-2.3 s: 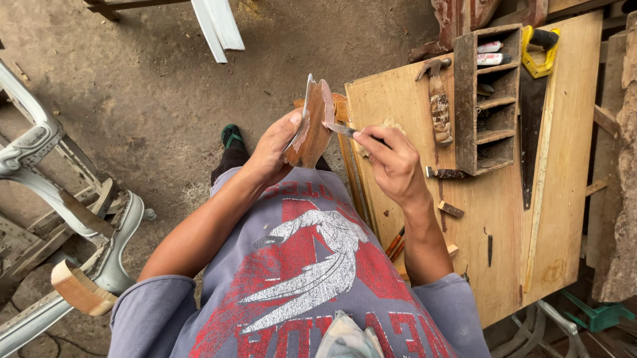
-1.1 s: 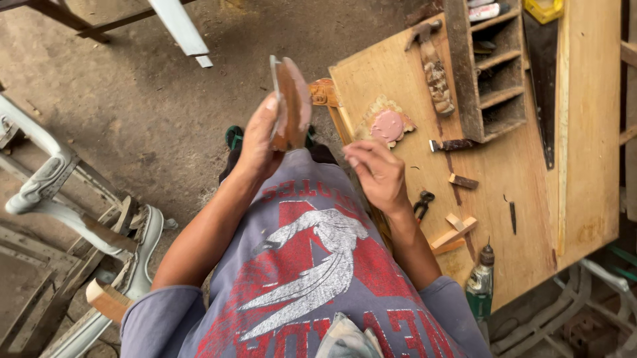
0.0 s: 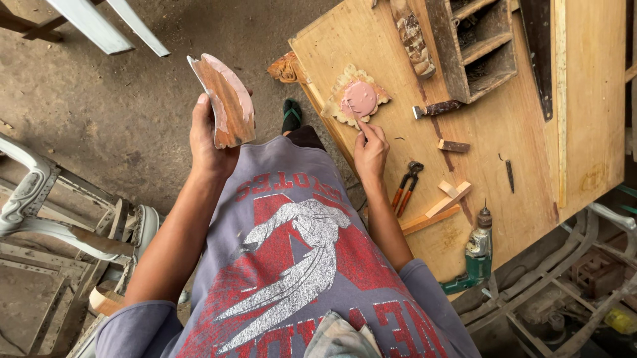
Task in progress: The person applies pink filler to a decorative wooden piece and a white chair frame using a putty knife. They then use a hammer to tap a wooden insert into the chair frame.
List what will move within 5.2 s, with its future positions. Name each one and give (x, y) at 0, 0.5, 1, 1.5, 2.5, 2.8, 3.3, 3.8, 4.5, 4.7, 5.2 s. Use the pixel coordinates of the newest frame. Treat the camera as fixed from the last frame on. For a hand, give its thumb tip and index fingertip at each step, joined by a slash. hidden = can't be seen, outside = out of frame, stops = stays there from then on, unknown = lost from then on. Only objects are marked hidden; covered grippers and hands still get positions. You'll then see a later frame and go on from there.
curved decorative wooden piece: (226, 100) (234, 102) (242, 107) (247, 111) (241, 116) (244, 116) (220, 111) (204, 109) (209, 102) (218, 105) (250, 108)
putty knife: (358, 122) (342, 131) (289, 138) (291, 123) (293, 133) (284, 132) (278, 154) (274, 150) (283, 152) (307, 130) (362, 116)
left hand: (199, 97)/(229, 86) (199, 93)/(231, 85) (213, 98)/(251, 97) (221, 102)/(257, 101) (209, 105)/(256, 92) (207, 108)/(260, 97) (179, 111)/(215, 79) (170, 123)/(191, 77) (180, 117)/(194, 74) (189, 114)/(204, 79) (236, 117)/(240, 80)
right hand: (361, 129)/(360, 116) (347, 136)/(342, 126) (302, 150)/(291, 140) (317, 138)/(299, 125) (315, 145)/(300, 133) (312, 142)/(291, 133) (299, 160)/(287, 151) (293, 165)/(283, 153) (297, 164)/(289, 152) (322, 143)/(316, 131) (363, 126)/(363, 112)

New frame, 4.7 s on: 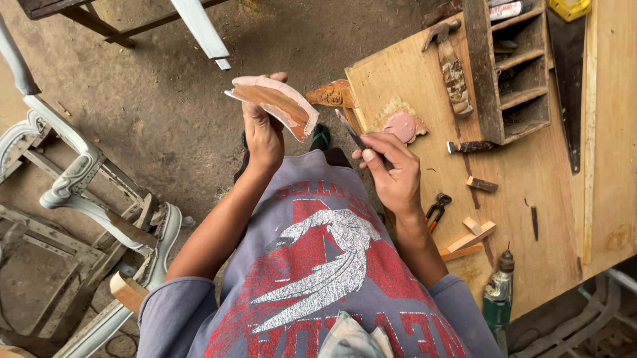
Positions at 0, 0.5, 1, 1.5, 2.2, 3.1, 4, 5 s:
curved decorative wooden piece: (276, 102) (302, 110) (314, 108) (311, 98) (313, 103) stops
putty knife: (355, 136) (398, 133) (392, 135) (382, 133) (351, 126) (370, 119) (373, 124) (366, 118)
left hand: (251, 107)/(266, 78) (291, 115)/(295, 84) (311, 120)/(304, 84) (307, 112)/(292, 79) (316, 115)/(296, 90) (315, 116)/(292, 98) (311, 112)/(291, 98) (312, 112)/(294, 103)
right hand: (368, 150)/(364, 138) (398, 142)/(400, 129) (393, 139)/(395, 126) (387, 139)/(387, 127) (354, 148)/(353, 130) (377, 142)/(376, 124) (381, 145)/(380, 128) (377, 137)/(375, 120)

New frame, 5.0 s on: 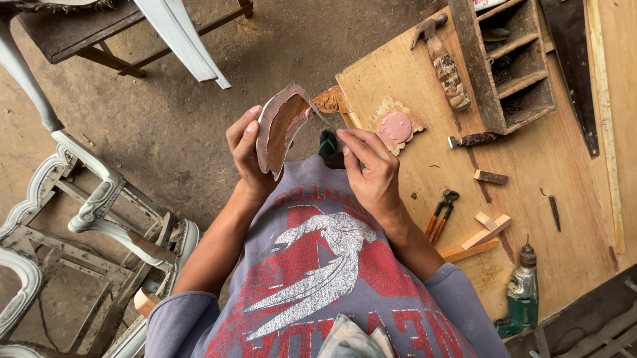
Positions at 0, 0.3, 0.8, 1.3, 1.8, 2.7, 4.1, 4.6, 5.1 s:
curved decorative wooden piece: (283, 124) (283, 122) (285, 120) (284, 117) (284, 116) (259, 102) (272, 111) (291, 122) (288, 120)
putty knife: (333, 129) (325, 137) (339, 127) (316, 145) (328, 130) (407, 142) (385, 151) (318, 148) (321, 148)
left hand: (286, 132)/(254, 127) (283, 129)/(253, 122) (286, 128)/(257, 122) (287, 126)/(255, 119) (287, 125)/(255, 117) (266, 117)/(232, 94) (281, 122)/(259, 94) (298, 130)/(271, 107) (297, 129)/(267, 106)
right hand: (348, 146)/(342, 130) (338, 152)/(331, 136) (351, 145)/(347, 128) (332, 162)/(324, 147) (344, 147)/(337, 131) (412, 153)/(412, 141) (391, 158)/(392, 147) (331, 161)/(326, 146) (340, 170)/(333, 154)

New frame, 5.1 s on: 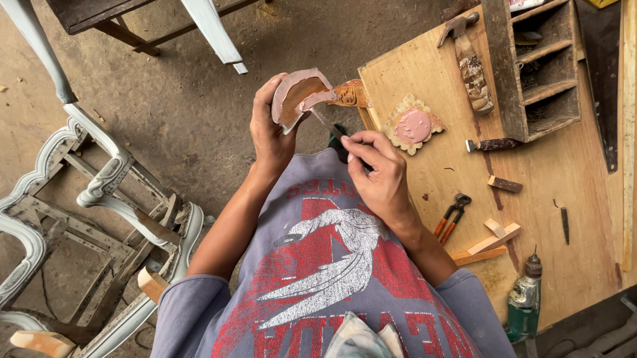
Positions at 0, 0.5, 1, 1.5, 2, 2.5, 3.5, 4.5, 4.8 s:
putty knife: (333, 129) (334, 126) (335, 128) (343, 128) (334, 135) (330, 146) (321, 156) (419, 133) (413, 135)
left hand: (308, 108)/(278, 80) (310, 116)/(286, 80) (314, 116)/(289, 78) (315, 113)/(292, 78) (309, 113)/(295, 80) (304, 107)/(287, 76) (310, 111)/(292, 80) (302, 114)/(288, 77) (294, 107)/(285, 72)
right hand: (351, 153)/(345, 136) (352, 149)/(346, 133) (351, 152)/(343, 135) (357, 152)/(351, 134) (352, 158)/(345, 141) (345, 166)/(337, 150) (340, 180)/(328, 164) (423, 146)/(426, 134) (417, 148)/(418, 136)

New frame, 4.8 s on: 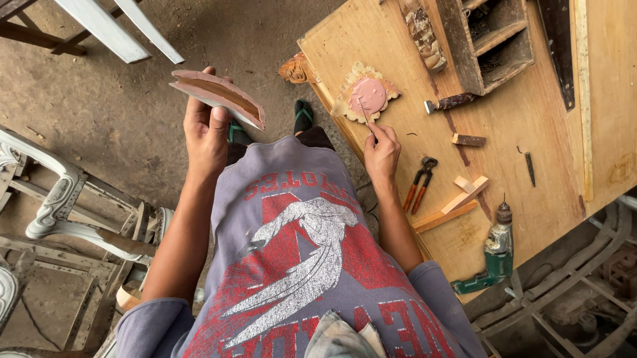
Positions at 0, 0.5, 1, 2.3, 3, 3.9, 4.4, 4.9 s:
curved decorative wooden piece: (220, 96) (232, 109) (220, 133) (226, 134) (224, 135) (228, 131) (218, 118) (230, 117)
putty knife: (366, 118) (330, 109) (261, 98) (264, 102) (267, 99) (259, 124) (374, 118) (361, 112)
left hand: (221, 111)/(210, 75) (209, 112)/(228, 79) (186, 123)/(237, 92) (194, 124)/(242, 96) (192, 124)/(243, 96) (198, 121)/(240, 91) (189, 112)/(229, 91) (205, 109)/(243, 93)
right hand: (372, 131)/(371, 119) (347, 122)/(343, 112) (287, 112)/(271, 100) (291, 118)/(268, 102) (295, 117)/(267, 102) (290, 138)/(265, 125) (377, 121)/(374, 106) (367, 122)/(366, 108)

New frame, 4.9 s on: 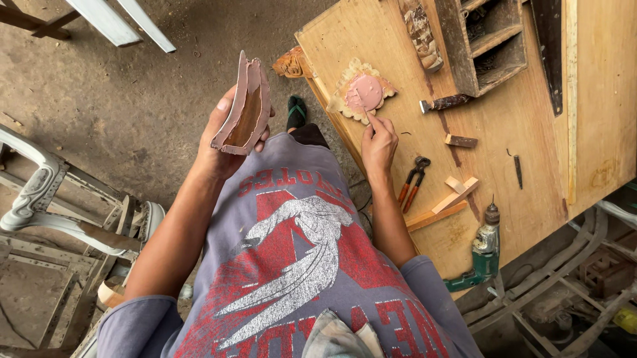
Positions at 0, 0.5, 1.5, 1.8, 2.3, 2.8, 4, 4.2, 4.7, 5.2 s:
curved decorative wooden piece: (245, 107) (258, 103) (268, 108) (260, 101) (260, 105) (257, 98) (259, 96) (257, 92) (264, 103) (264, 103)
putty knife: (365, 111) (347, 114) (297, 106) (283, 131) (302, 83) (290, 118) (372, 116) (364, 123) (286, 124) (276, 124)
left hand: (222, 97)/(258, 83) (237, 96)/(267, 77) (247, 101)/(273, 76) (239, 96)/(261, 68) (240, 97)/(270, 73) (233, 93)/(262, 69) (233, 86)/(272, 83) (234, 86)/(270, 86) (244, 95)/(272, 99) (242, 94)/(269, 95)
right hand: (371, 122)/(371, 107) (356, 127)/(353, 111) (324, 127)/(307, 109) (310, 145)/(292, 131) (330, 106)/(312, 87) (318, 137)/(297, 122) (379, 129)/(379, 116) (374, 131)/(373, 117) (307, 135)/(295, 122) (301, 139)/(285, 126)

